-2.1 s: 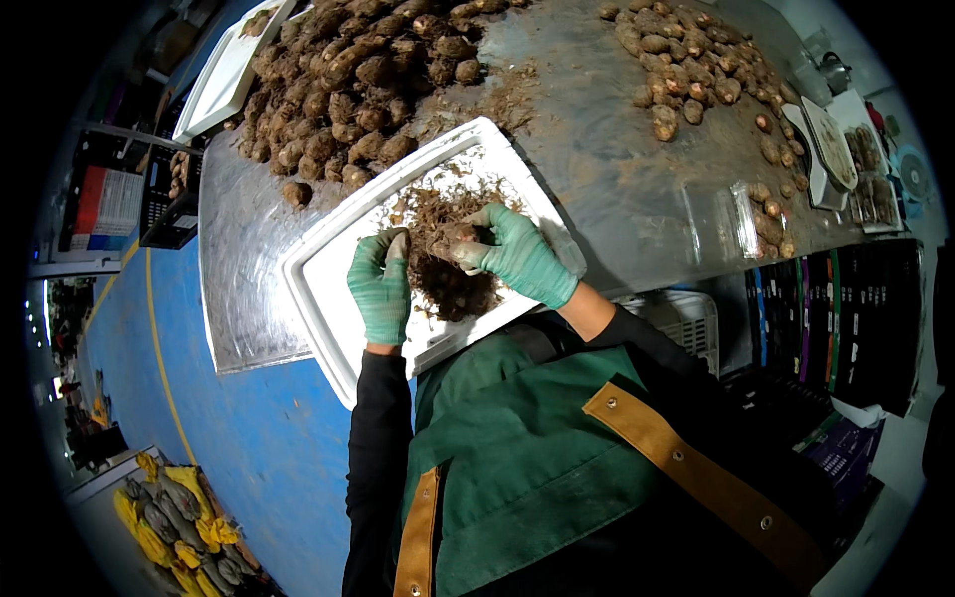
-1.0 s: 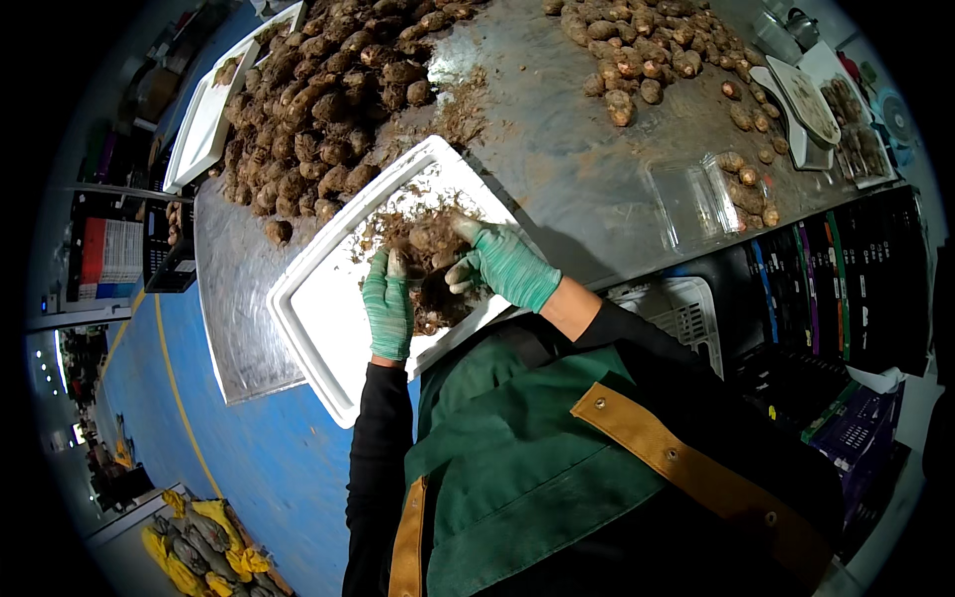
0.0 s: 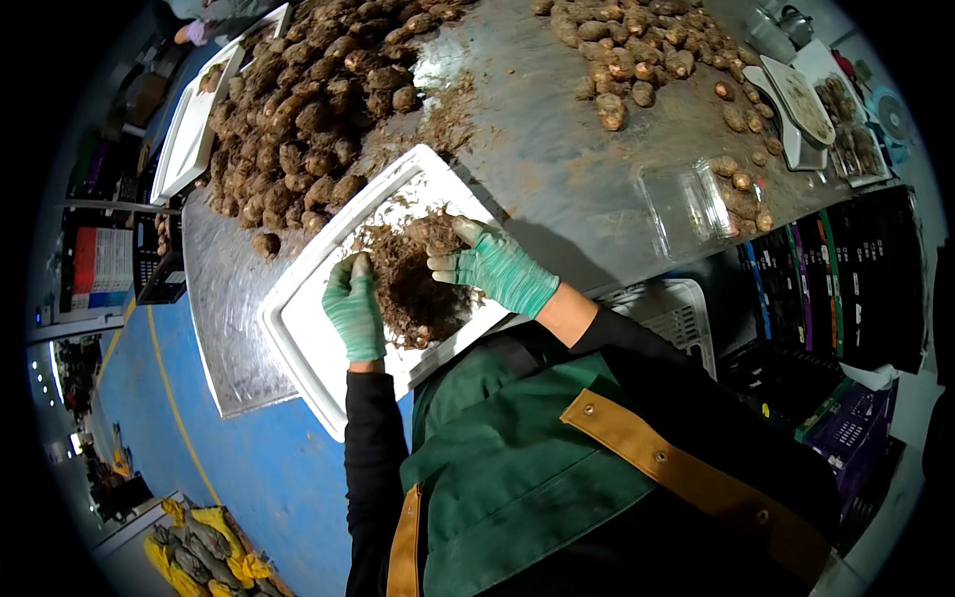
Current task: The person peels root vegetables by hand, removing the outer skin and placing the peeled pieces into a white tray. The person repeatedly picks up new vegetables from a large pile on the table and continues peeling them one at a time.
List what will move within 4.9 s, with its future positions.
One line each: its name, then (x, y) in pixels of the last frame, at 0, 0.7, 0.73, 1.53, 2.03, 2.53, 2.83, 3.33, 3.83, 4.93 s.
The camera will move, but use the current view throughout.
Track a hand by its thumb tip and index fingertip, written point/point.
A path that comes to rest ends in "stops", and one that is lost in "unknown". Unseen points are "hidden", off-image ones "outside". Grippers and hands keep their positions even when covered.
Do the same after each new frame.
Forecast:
oval brown taro root: (442, 237) (632, 125) (617, 123) (601, 110) stops
long brown taro root: hidden hidden hidden (306, 99) (290, 195) (367, 259) (372, 259) (389, 273) (378, 264) (385, 279)
left hand: (372, 256)/(376, 250) (365, 310)/(370, 306) (364, 312)/(369, 309) (346, 344)/(350, 338) (301, 319)/(308, 310) (318, 253)/(323, 244) (336, 275)/(336, 253) (364, 269)/(362, 254) (340, 275)/(358, 271) (343, 279)/(347, 276)
right hand: (464, 221)/(442, 228) (651, 110)/(645, 112) (655, 108)/(649, 108) (311, 111)/(299, 99) (304, 200)/(304, 183) (383, 257)/(386, 230) (389, 251)/(383, 246) (389, 263)/(402, 266) (378, 275)/(393, 255) (398, 262)/(390, 267)

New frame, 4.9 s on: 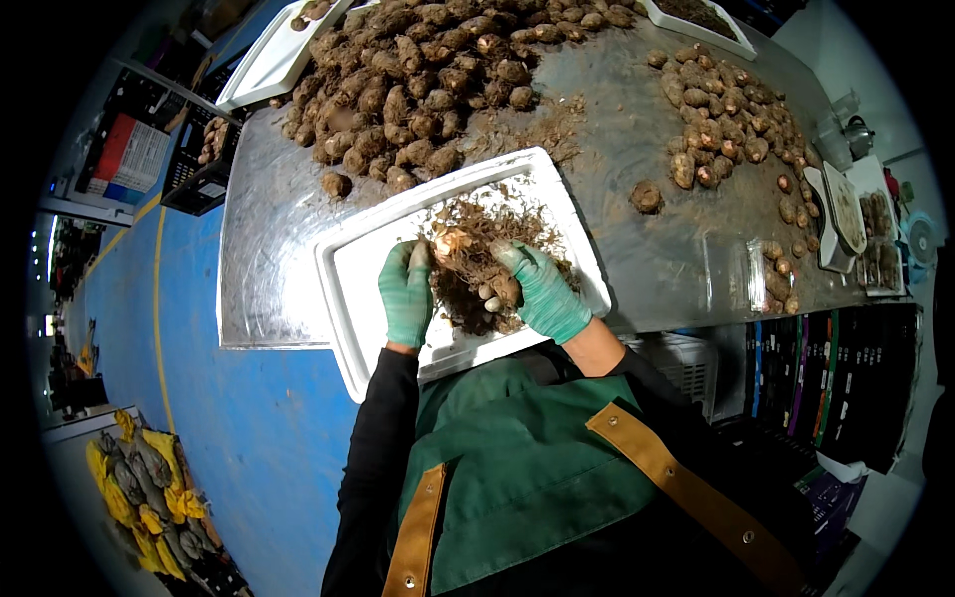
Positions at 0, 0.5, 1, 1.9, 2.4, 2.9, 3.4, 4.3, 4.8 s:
long brown taro root: (472, 261) (493, 248) (480, 259) (449, 261) (451, 266) (444, 244) (462, 262) (479, 269) (487, 261)
left hand: (426, 249)/(427, 247) (444, 258)/(439, 242) (466, 274)/(470, 277) (416, 246)/(416, 228) (406, 241)/(419, 217) (444, 264)/(427, 237) (467, 281)/(453, 229) (445, 250)/(447, 241) (464, 263)/(463, 237)
right hand: (500, 249)/(481, 252) (527, 231)/(501, 245) (503, 242)/(484, 249) (461, 276)/(455, 280) (463, 282)/(462, 278) (479, 254)/(472, 243) (476, 239)/(467, 250) (485, 267)/(478, 247) (500, 249)/(482, 236)

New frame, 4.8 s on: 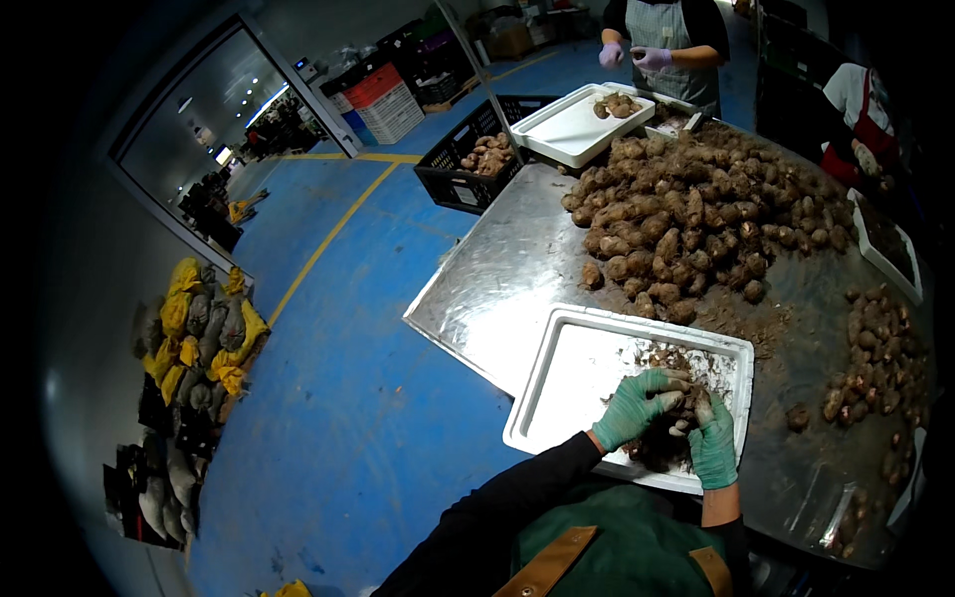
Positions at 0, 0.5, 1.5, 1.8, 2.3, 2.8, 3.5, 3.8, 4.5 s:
long brown taro root: (689, 406) (681, 387) (691, 411) (685, 411) (721, 397) (736, 420) (764, 430) (836, 415) (882, 461)
left hand: (677, 399)/(684, 380) (619, 366)/(626, 359) (635, 348)/(639, 343) (648, 366)/(648, 367) (634, 352)/(637, 370) (719, 420)/(723, 400) (678, 371)/(677, 352) (675, 383)/(675, 373) unknown
right hand: (704, 402)/(692, 386) (687, 418)/(691, 383) (682, 436)/(690, 404) (682, 441)/(686, 416) (723, 415)/(720, 397) (729, 411)/(713, 404) (734, 452)/(745, 426) (820, 411)/(816, 401) (791, 411)/(814, 395)

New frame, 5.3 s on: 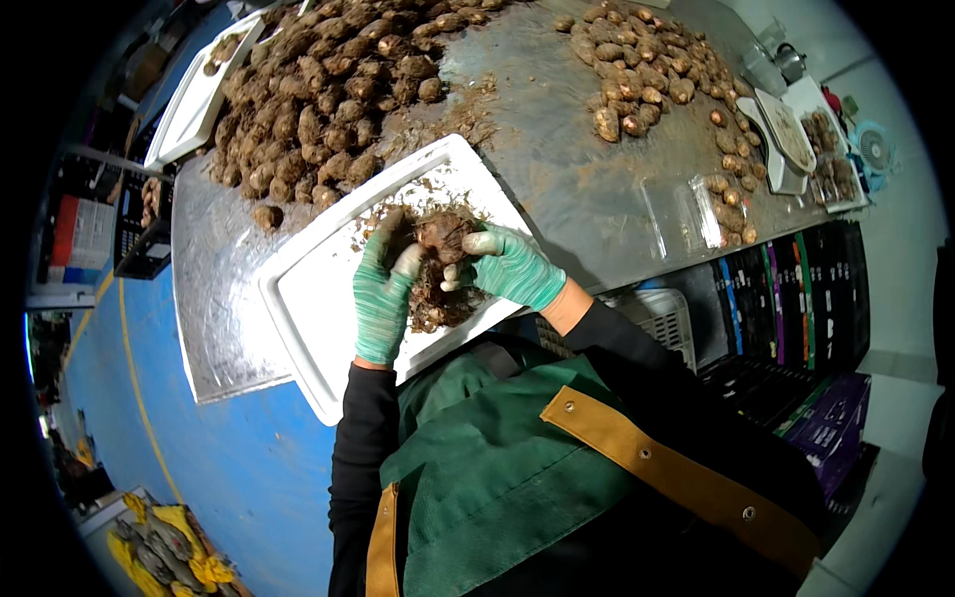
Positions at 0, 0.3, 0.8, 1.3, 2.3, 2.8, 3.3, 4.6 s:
round hairy taro root: (445, 236) (433, 249) (428, 252) (428, 240) (415, 272) (414, 262) (416, 262) (421, 254)
left hand: (417, 250)/(400, 217) (396, 253)/(397, 236) (377, 265)/(374, 258) (423, 286)/(413, 273) (424, 293)/(391, 256) (424, 279)/(388, 246) (374, 258)/(372, 241) (351, 248)/(363, 245)
right hand: (471, 240)/(442, 224) (456, 229)/(421, 238) (438, 239)/(413, 235) (439, 226)/(420, 228) (401, 282)/(406, 247) (428, 241)/(414, 250) (419, 244)/(415, 239) (414, 261)/(415, 220)

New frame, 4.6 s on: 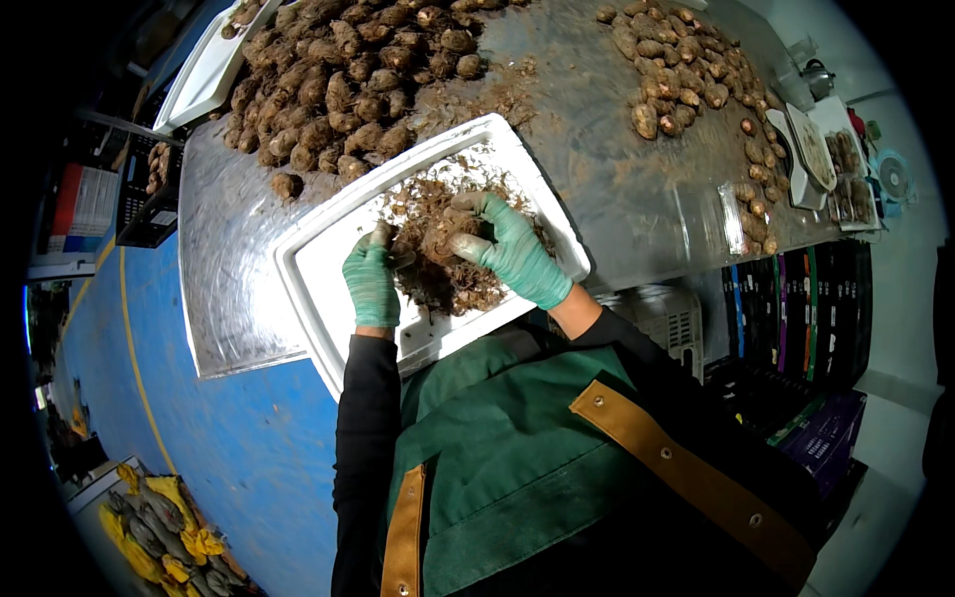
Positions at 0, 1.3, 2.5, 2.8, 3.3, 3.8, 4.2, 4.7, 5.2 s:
round hairy taro root: (455, 237) (446, 244) (460, 237) (457, 235) (464, 230) (460, 232) (462, 240) (476, 233) (473, 241)
left hand: (380, 225)/(390, 223) (425, 234)/(426, 221) (421, 247)/(410, 220) (388, 230)/(395, 221) (411, 241)/(406, 224) (418, 233)/(417, 222) (449, 242)/(437, 217) (423, 231)/(421, 211) (450, 233)/(445, 214)
right hand: (453, 245)/(454, 202) (439, 274)/(441, 217) (452, 272)/(457, 210) (450, 274)/(453, 208) (460, 251)/(459, 208) (446, 271)/(449, 200) (453, 268)/(457, 190) (464, 270)/(474, 185) (471, 274)/(464, 200)

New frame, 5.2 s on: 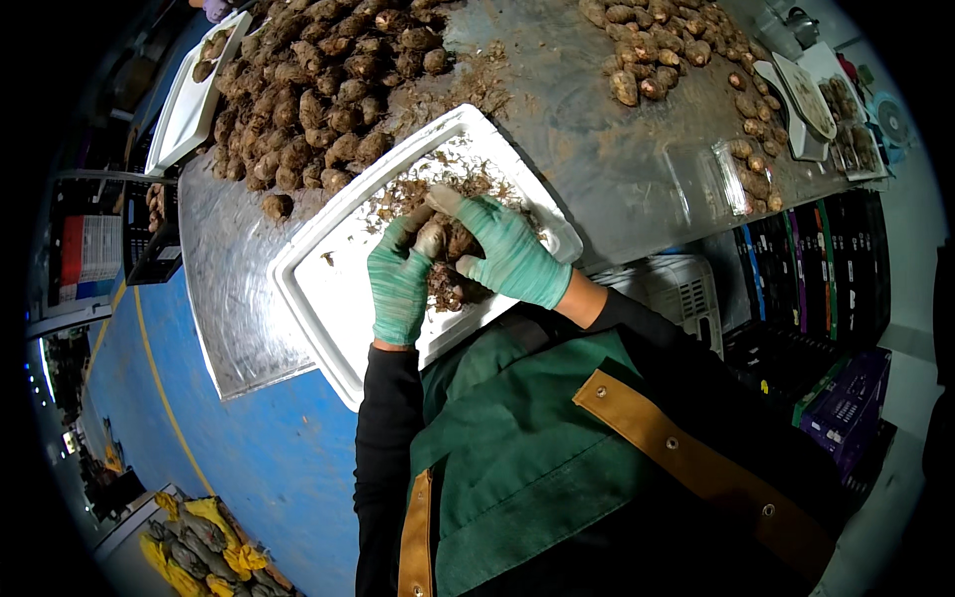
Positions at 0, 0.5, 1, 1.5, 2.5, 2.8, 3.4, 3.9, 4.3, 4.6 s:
round hairy taro root: (449, 236) (481, 204) (487, 214) (549, 167) (691, 95) stops
small round taro root: (276, 206) (276, 206) (276, 206) (276, 206) (276, 206) (276, 206) (276, 206) (270, 193) (402, 247) (426, 263)
left hand: (430, 230)/(425, 212) (406, 221)/(413, 209) (427, 208)/(428, 194) (464, 225)/(462, 218) (424, 268)/(428, 265) (408, 280)/(413, 274) (263, 209)/(264, 207) (281, 199)/(274, 188) (413, 265)/(391, 224) (403, 246)/(404, 235)
right hand: (459, 268)/(439, 195) (505, 190)/(468, 191) (496, 200)/(471, 210) (571, 159)/(534, 162) (497, 316)/(485, 297) (516, 374)/(500, 345) (528, 405)/(510, 357) (454, 278)/(448, 257) (428, 242)/(410, 236) (438, 263)/(428, 245)

